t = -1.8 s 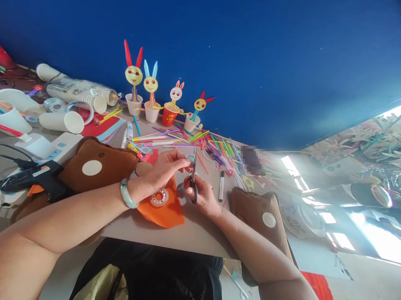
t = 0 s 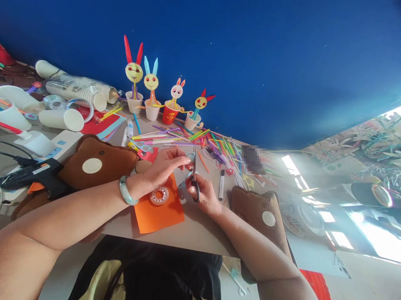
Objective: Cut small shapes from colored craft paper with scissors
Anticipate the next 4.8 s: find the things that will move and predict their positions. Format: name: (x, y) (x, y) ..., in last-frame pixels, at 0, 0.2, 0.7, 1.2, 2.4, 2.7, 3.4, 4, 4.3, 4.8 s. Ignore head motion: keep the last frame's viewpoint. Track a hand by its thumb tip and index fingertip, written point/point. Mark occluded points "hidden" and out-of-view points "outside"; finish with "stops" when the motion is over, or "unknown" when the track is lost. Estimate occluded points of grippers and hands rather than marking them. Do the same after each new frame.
left hand: (192, 158)/(186, 162) (192, 158)/(186, 163) (192, 158)/(186, 163) (191, 157)/(186, 162) (188, 155)/(184, 159) (187, 154)/(184, 158) (189, 155)/(185, 160) (188, 154)/(184, 159) stops

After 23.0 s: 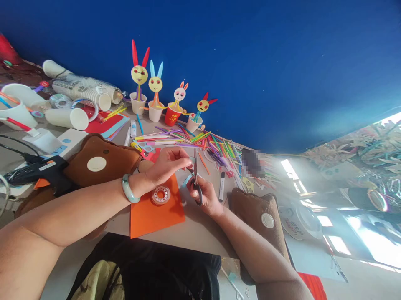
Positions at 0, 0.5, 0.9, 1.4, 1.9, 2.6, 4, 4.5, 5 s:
small light blue paper cutout: (192, 161) (191, 160) (190, 159) (190, 158) (189, 157) (190, 156) (189, 155) stops

